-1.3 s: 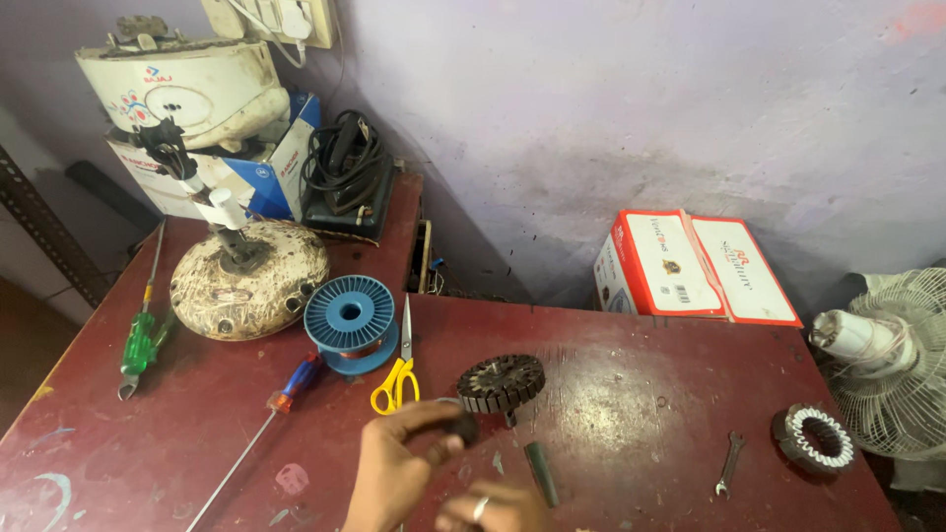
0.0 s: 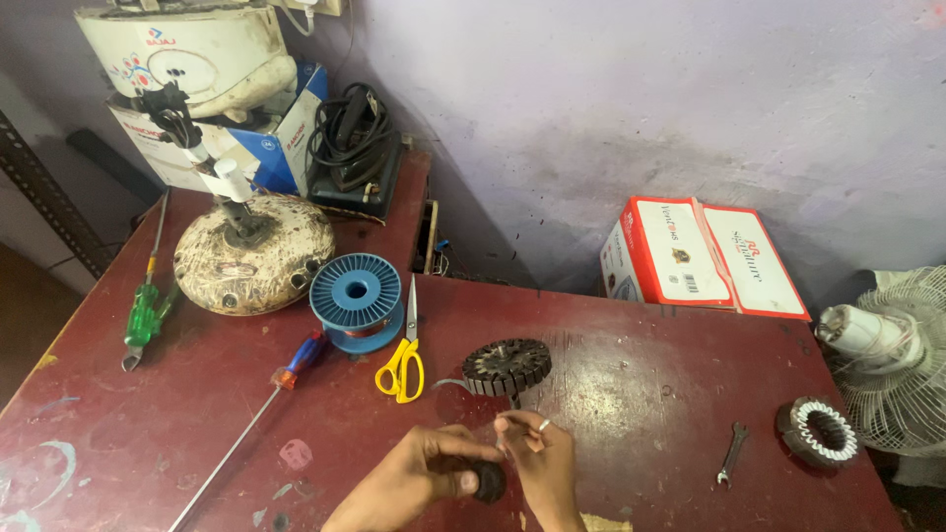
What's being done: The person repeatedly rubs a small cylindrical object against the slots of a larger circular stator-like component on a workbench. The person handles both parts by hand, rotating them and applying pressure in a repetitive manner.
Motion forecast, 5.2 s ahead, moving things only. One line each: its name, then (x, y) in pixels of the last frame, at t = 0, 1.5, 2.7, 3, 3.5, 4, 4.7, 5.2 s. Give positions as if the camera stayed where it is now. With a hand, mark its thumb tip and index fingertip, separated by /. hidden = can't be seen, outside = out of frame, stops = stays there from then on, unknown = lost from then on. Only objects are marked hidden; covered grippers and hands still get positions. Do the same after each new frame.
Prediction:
dark ball of wound wire: (486, 482) (501, 426) (507, 444) (507, 438) (505, 442) (502, 436) (495, 437) (495, 442)
left hand: (475, 491)/(502, 462) (492, 433)/(496, 361) (499, 449)/(509, 364) (499, 444)/(505, 362) (497, 449)/(508, 364) (492, 443)/(511, 365) (492, 444)/(511, 364) (491, 452)/(515, 364)
right hand: (495, 424)/(496, 422) (543, 366)/(539, 362) (541, 466)/(536, 464) (538, 442)/(533, 444) (548, 423)/(539, 427) (602, 402)/(598, 410) (501, 483)/(504, 469) (515, 407)/(522, 425)

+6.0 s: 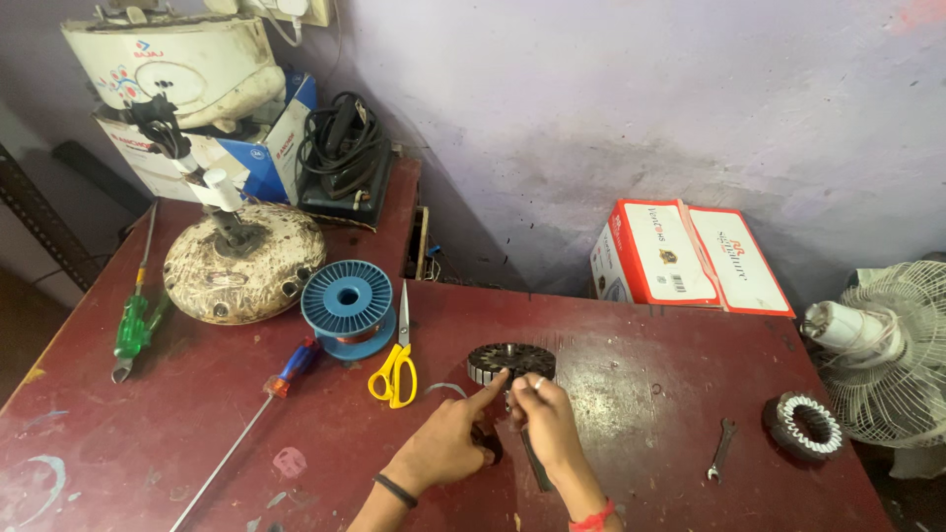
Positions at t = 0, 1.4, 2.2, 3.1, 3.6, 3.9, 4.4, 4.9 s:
right hand: (522, 384)/(516, 404) (538, 371)/(556, 373) (568, 401)/(579, 420) (611, 363)/(600, 381) (515, 382)/(508, 402) (627, 361)/(614, 368) (762, 446)/(743, 459) (519, 401)/(525, 395)

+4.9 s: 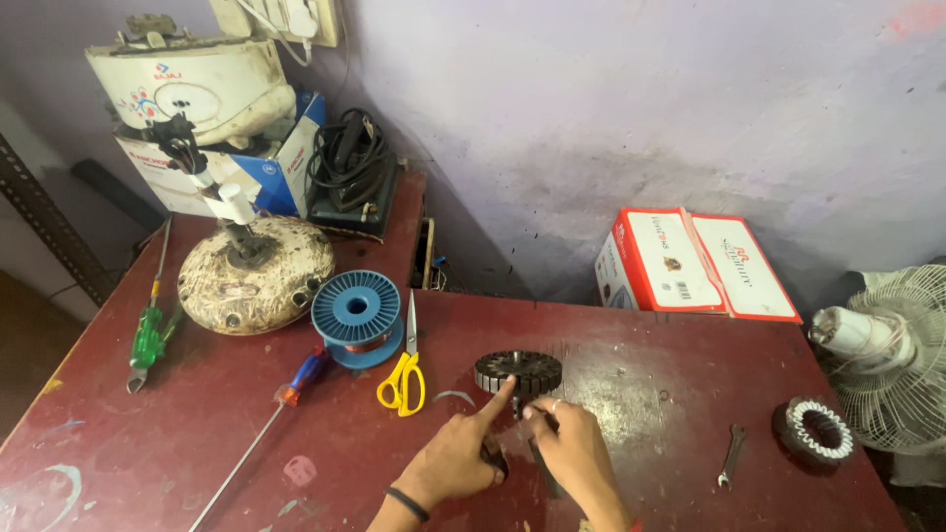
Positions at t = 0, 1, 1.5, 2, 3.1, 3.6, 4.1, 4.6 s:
right hand: (525, 409)/(531, 403) (567, 401)/(553, 413) (584, 357)/(573, 370) (597, 455)/(590, 466) (536, 373)/(522, 374) (589, 398)/(576, 409) (547, 415)/(548, 429) (508, 421)/(512, 443)

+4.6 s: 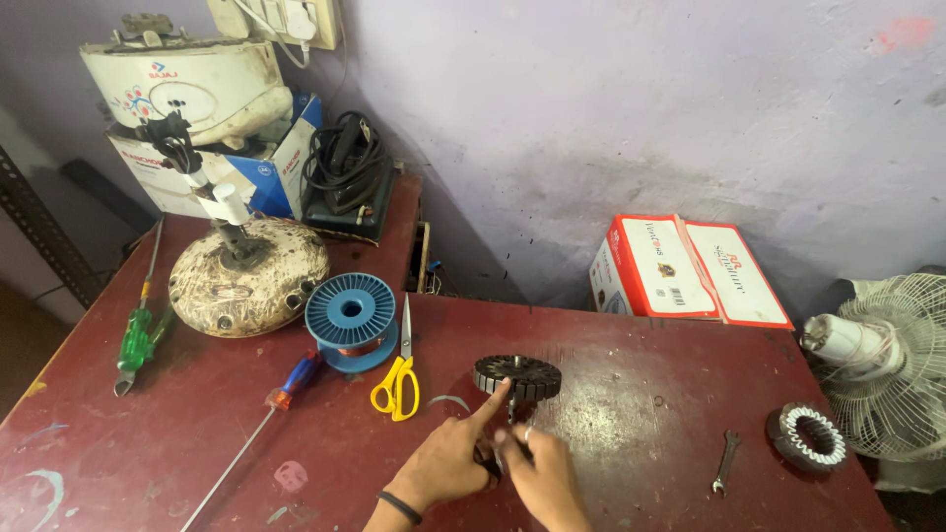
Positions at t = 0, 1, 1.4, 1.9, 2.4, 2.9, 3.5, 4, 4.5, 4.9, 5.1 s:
dark ball of wound wire: (486, 463) (477, 466) (480, 468) (478, 468) (481, 462) (480, 464) (487, 458) (494, 416) (508, 418) (509, 411) (525, 431)
left hand: (483, 463)/(506, 375) (475, 484)/(492, 380) (477, 481)/(495, 377) (476, 481)/(495, 382) (478, 476)/(497, 377) (477, 474)/(483, 382) (479, 461)/(485, 385) (492, 425)/(485, 377) (504, 433)/(499, 378) (506, 423)/(501, 371) (514, 439)/(512, 376)
right hand: (505, 423)/(509, 446) (548, 401)/(557, 420) (536, 422)/(530, 428) (613, 378)/(617, 409) (596, 493)/(586, 505) (726, 478)/(701, 491) (522, 440)/(518, 436) (495, 485)/(496, 480) (525, 467)/(518, 461) (513, 445)/(516, 441) (539, 411)/(545, 406)

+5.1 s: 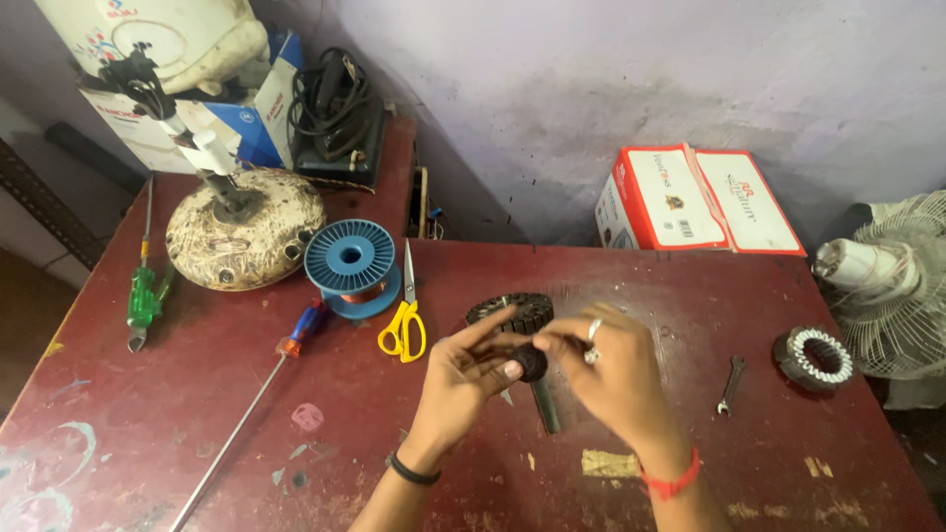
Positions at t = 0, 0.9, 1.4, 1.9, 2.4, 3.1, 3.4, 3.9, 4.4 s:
dark ball of wound wire: (528, 362) (523, 341) (517, 341) (525, 356) (507, 397) (460, 402) (439, 362) (466, 426) (483, 419)
left hand: (517, 370)/(513, 309) (517, 359)/(518, 321) (513, 359)/(511, 323) (518, 377)/(518, 337) (496, 408)/(506, 373) (449, 418)/(463, 378) (426, 373)/(437, 333) (459, 446)/(474, 396) (479, 432)/(495, 385)
right hand: (541, 341)/(547, 336) (529, 366)/(519, 364) (518, 362)/(505, 352) (522, 344)/(514, 335) (522, 352)/(516, 343) (479, 371)/(473, 363) (506, 316)/(500, 312) (497, 365)/(495, 358) (507, 347)/(508, 340)

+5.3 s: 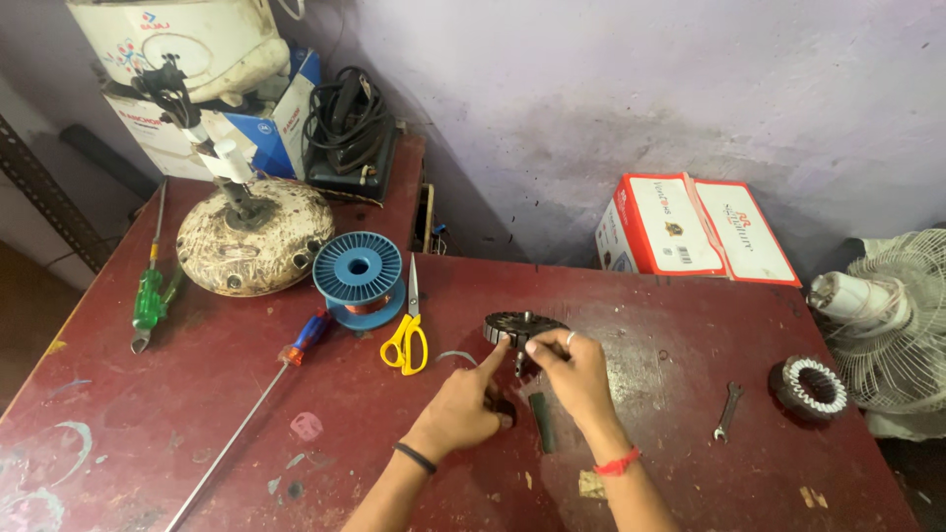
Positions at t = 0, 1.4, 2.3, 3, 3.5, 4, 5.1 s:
dark ball of wound wire: (501, 409) (490, 423) stops
left hand: (506, 419)/(506, 332) (490, 433)/(502, 338) stops
right hand: (532, 345)/(532, 344) (529, 352)/(525, 355) (584, 334)/(566, 339) (563, 363)/(558, 365) (558, 333)/(567, 354) (560, 372)/(570, 394) (684, 388)/(684, 397)

